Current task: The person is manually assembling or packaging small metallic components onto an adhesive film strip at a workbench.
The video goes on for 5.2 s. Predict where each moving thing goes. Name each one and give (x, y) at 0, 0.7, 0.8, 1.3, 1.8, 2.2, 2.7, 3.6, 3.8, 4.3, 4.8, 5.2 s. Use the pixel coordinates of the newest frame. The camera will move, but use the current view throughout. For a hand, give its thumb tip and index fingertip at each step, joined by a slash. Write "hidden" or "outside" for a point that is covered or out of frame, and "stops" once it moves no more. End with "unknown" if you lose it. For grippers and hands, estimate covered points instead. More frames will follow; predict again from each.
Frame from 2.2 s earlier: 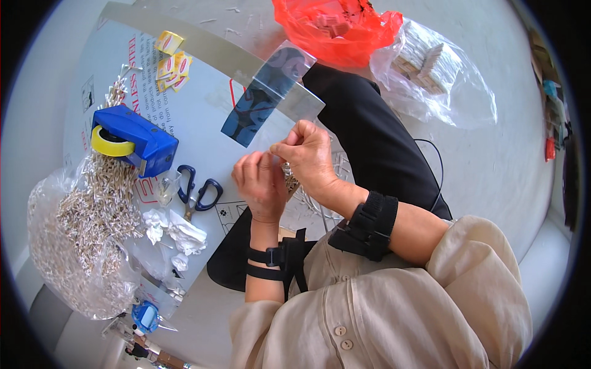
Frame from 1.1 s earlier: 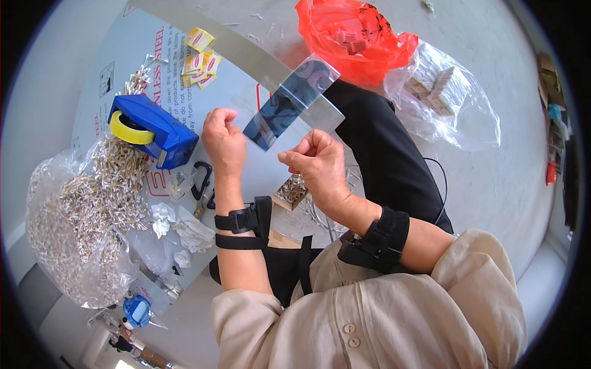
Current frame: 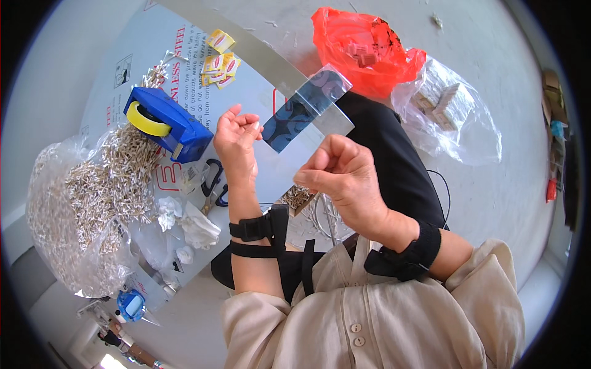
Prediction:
clear adhesive tape strip: (279, 159) (331, 179) (336, 185) (372, 224) (387, 206) (363, 186) (328, 188) (303, 212) (297, 211) (290, 227) (263, 220) (268, 173)
left hand: (256, 120)/(241, 108) (278, 142)/(283, 137) (281, 144)/(290, 142) (295, 160)/(334, 174) (343, 188)/(347, 191) (301, 173)/(303, 170) (275, 177)/(276, 174) (266, 221)/(265, 223) (259, 223)/(258, 224) (294, 231)/(286, 225) (239, 228)/(231, 233) (248, 191)/(237, 205)
right hand: (297, 178)/(321, 173) (371, 194)/(398, 184) (381, 202)/(408, 188) (410, 229)/(440, 207) (434, 215)/(457, 196) (419, 195)/(431, 188) (379, 195)/(383, 189) (343, 200)/(346, 198) (336, 203)/(337, 200) (299, 230)/(299, 226) (294, 206)/(304, 200) (290, 155)/(301, 150)

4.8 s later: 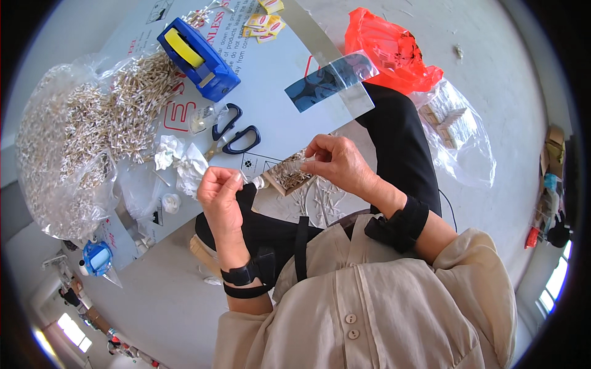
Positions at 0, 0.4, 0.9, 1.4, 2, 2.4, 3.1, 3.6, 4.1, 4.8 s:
clear adhesive tape strip: (272, 172) (286, 130) (286, 118) (286, 125) (278, 125) (284, 114) (267, 126) (282, 110) (279, 105) (292, 119)
left hand: (245, 175)/(235, 179) (261, 143)/(246, 154) (272, 137)/(258, 144) (269, 139)/(258, 147) (258, 142)/(247, 152) (265, 129)/(254, 137) (263, 130)/(254, 137) (259, 126)/(249, 133) (257, 120)/(248, 125) (268, 134)/(257, 140)
right hand: (306, 165)/(316, 162) (310, 118)/(321, 117) (306, 102)/(315, 95) (303, 118)/(307, 110) (299, 111)/(307, 107) (307, 98)/(318, 92) (276, 123)/(280, 119) (305, 93)/(319, 90) (301, 87)/(304, 82) (314, 103)/(330, 99)

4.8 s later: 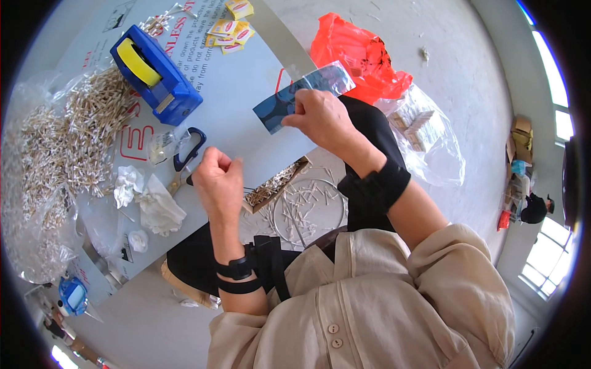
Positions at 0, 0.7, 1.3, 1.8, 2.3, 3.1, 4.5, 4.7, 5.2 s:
clear adhesive tape strip: (262, 141) (252, 164) (254, 123) (240, 148) (240, 124) (274, 147) (219, 196) (220, 191) (219, 217)
left hand: (236, 159)/(225, 167) (237, 163)/(229, 170) (232, 147)/(224, 153) (219, 157)/(210, 165) (217, 141)/(209, 149) (250, 121)/(238, 116) (223, 204)/(202, 194) (228, 197)/(215, 186) (198, 209)/(196, 206)
right hand: (286, 123)/(303, 117) (269, 175)/(278, 166) (282, 99)/(284, 92) (263, 143)/(283, 132) (256, 113)/(270, 100) (295, 169)/(303, 179) (231, 189)/(232, 176) (227, 191)/(226, 185) (224, 211)/(224, 213)

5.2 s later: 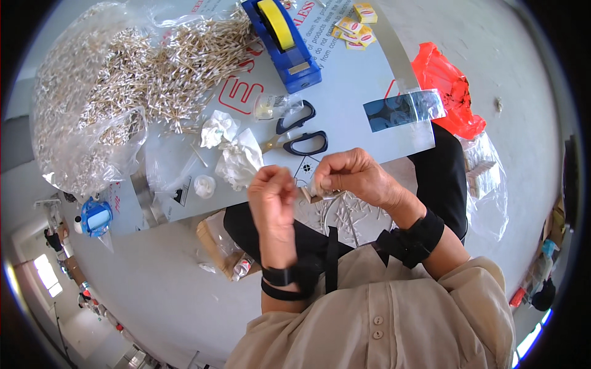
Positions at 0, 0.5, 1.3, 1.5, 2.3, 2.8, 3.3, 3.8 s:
clear adhesive tape strip: (312, 184) (244, 157) (215, 125) (224, 127) (218, 130) hidden hidden hidden
clear adhesive tape strip: hidden hidden hidden hidden hidden hidden (292, 61) (309, 97)
left hand: (291, 172)/(288, 170) (241, 161)/(242, 166) (217, 130)/(212, 134) (219, 127)/(215, 129) (208, 124)/(207, 128) (280, 91)/(269, 77) (291, 82)/(283, 70) (295, 83)/(281, 70)
right hand: (320, 181)/(318, 183) (248, 156)/(250, 157) (226, 131)/(221, 128) (232, 132)/(224, 123) (233, 132)/(231, 111) (321, 62)/(319, 66) (294, 58)/(300, 62) (319, 121)/(327, 129)

